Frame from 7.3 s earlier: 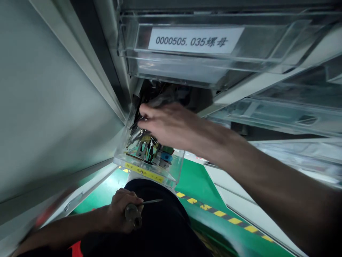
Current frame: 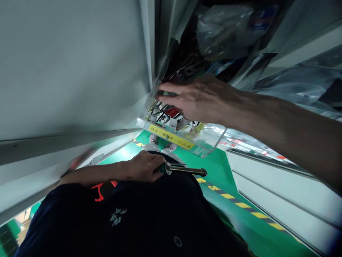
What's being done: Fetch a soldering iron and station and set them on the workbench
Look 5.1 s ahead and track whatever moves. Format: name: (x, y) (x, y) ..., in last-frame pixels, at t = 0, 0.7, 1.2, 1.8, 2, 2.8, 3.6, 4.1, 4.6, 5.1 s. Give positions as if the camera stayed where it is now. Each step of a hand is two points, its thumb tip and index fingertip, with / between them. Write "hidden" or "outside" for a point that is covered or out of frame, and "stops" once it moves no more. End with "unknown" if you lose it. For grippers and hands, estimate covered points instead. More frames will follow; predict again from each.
socket driver and flat screwdriver bunch: (171, 168) (174, 173) (176, 174) (177, 175) stops
small clear plastic bag: (223, 30) (223, 30) (223, 30) (223, 30) (223, 30) (223, 30) (223, 30) (231, 23) (243, 12) outside
left hand: (161, 169)/(163, 165) (164, 173)/(164, 167) (163, 173)/(164, 169) (163, 175)/(166, 171) stops
right hand: (173, 103)/(156, 102) (181, 116)/(174, 116) (196, 116)/(188, 122) (201, 82)/(187, 78) (214, 81)/(193, 82) (201, 78)/(189, 79) (205, 64)/(179, 69) (199, 69)/(184, 74) (200, 66)/(189, 72) (222, 52)/(205, 67)

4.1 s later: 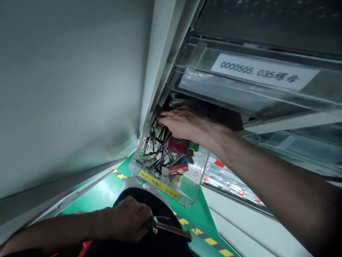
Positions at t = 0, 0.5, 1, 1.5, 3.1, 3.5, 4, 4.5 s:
socket driver and flat screwdriver bunch: (157, 225) (156, 224) (157, 225) (132, 234) (132, 224) (135, 222) stops
small clear plastic bag: (194, 111) (200, 112) (207, 113) (194, 112) stops
hex key set in red holder: (177, 146) (177, 146) (177, 146) (177, 146) (177, 146) (177, 146) (177, 146) (174, 139)
long black tool: hidden hidden (172, 146) (176, 154) (169, 150) (169, 150) (171, 154) (176, 165)
left hand: (144, 226)/(146, 219) (145, 224)/(145, 217) (144, 223)/(145, 219) (138, 216)/(143, 218) (140, 212)/(145, 214) (141, 210)/(148, 212) (144, 213)/(150, 214) (145, 211)/(150, 210)
right hand: (173, 126)/(163, 125) (174, 124)/(167, 124) (188, 128)/(178, 130) (187, 143)/(173, 144) unknown

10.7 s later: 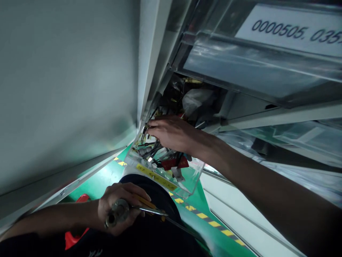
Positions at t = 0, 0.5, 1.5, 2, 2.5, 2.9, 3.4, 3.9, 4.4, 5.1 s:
socket driver and flat screwdriver bunch: (119, 211) (122, 212) (125, 211) (125, 210) (126, 211) (125, 213) (127, 210) (127, 212) (127, 215) (126, 217)
yellow and black screwdriver: (158, 212) (160, 214) (162, 215) (162, 213) (162, 213) (161, 218) (160, 214) (159, 218) (160, 222) (162, 227)
small clear plastic bag: (198, 101) (214, 96) (221, 96) stops
left hand: (139, 214)/(142, 204) (140, 213)/(146, 206) (142, 214)/(144, 205) (144, 211)/(144, 204) (144, 212)/(145, 204) (144, 215)/(146, 208) (145, 215)/(145, 207) (145, 217)/(145, 212) (145, 221)/(145, 213) (142, 220)/(144, 216)
right hand: (156, 131)/(153, 138) (177, 118)/(169, 119) (185, 119)/(176, 120) (183, 125)/(171, 124) (184, 130)/(172, 129) (181, 130)/(172, 128) (170, 130)/(167, 125) (169, 128)/(163, 127) (164, 119)/(160, 118) (182, 130)/(186, 115)

